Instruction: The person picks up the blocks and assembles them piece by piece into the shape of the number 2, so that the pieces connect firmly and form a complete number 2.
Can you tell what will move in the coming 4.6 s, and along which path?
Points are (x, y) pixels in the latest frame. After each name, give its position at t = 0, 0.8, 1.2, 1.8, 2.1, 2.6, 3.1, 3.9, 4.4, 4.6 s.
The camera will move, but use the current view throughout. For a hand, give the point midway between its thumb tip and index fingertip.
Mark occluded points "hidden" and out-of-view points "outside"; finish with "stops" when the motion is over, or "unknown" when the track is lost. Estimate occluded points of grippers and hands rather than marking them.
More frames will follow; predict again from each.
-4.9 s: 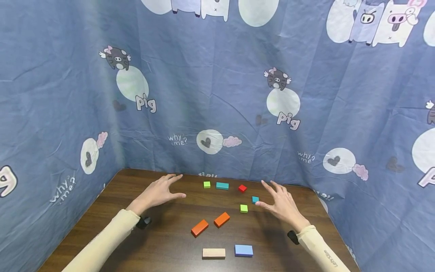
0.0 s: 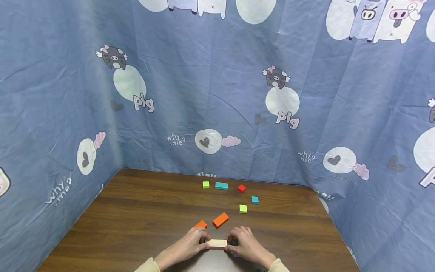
light blue block: (239, 251) (239, 251) (239, 251) (242, 250) (242, 250) (243, 246) (246, 243) (242, 242) stops
right hand: (219, 243) (228, 241) (234, 246) (234, 249) (234, 249) (236, 246) (238, 244) (234, 242) stops

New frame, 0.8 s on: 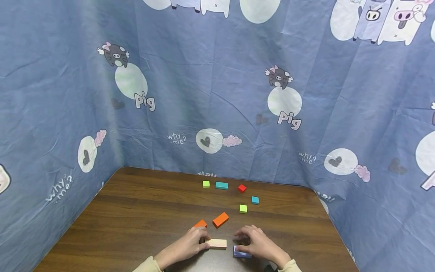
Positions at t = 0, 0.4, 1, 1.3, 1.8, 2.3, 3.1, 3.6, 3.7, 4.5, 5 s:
light blue block: (242, 252) (242, 252) (243, 251) (243, 251) (244, 247) (247, 244) (243, 243) (241, 243) (241, 243) (236, 243) (236, 244)
right hand: (228, 241) (234, 246) (234, 249) (234, 250) (236, 247) (238, 244) (234, 242) (232, 242) (232, 242) (228, 243) (226, 243)

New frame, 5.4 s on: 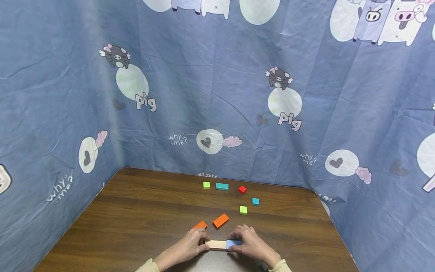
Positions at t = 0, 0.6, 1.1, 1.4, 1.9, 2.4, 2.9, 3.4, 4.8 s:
left hand: (205, 243) (204, 243) (204, 243) (204, 244) (200, 227) (192, 224) (193, 227) (193, 227) (197, 226)

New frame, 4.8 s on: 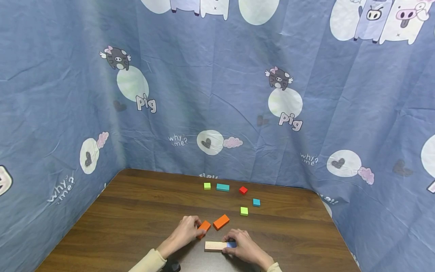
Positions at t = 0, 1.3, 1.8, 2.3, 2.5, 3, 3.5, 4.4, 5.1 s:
right hand: (216, 245) (216, 245) (216, 245) (216, 245) (216, 245) (214, 242) (224, 230) (236, 211) (230, 210)

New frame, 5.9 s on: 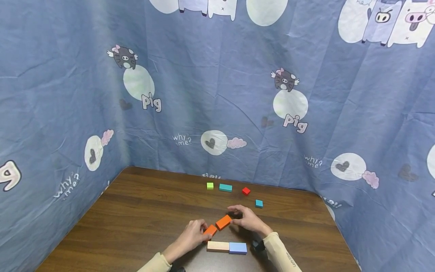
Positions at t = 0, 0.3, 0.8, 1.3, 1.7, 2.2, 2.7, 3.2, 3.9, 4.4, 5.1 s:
right hand: (223, 214) (222, 215) (222, 217) (222, 217) (222, 216) (221, 216) (219, 216) (218, 216) (217, 216) (219, 215) (232, 207)

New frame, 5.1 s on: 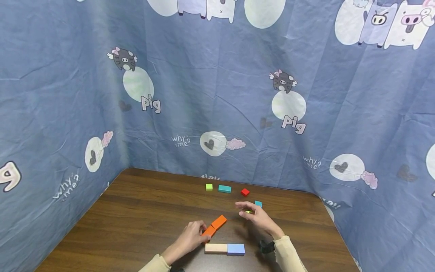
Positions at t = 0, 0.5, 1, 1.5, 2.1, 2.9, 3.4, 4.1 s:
left hand: (202, 233) (202, 233) (202, 233) (206, 228) stops
right hand: (231, 208) (241, 209) (241, 209) (240, 210) stops

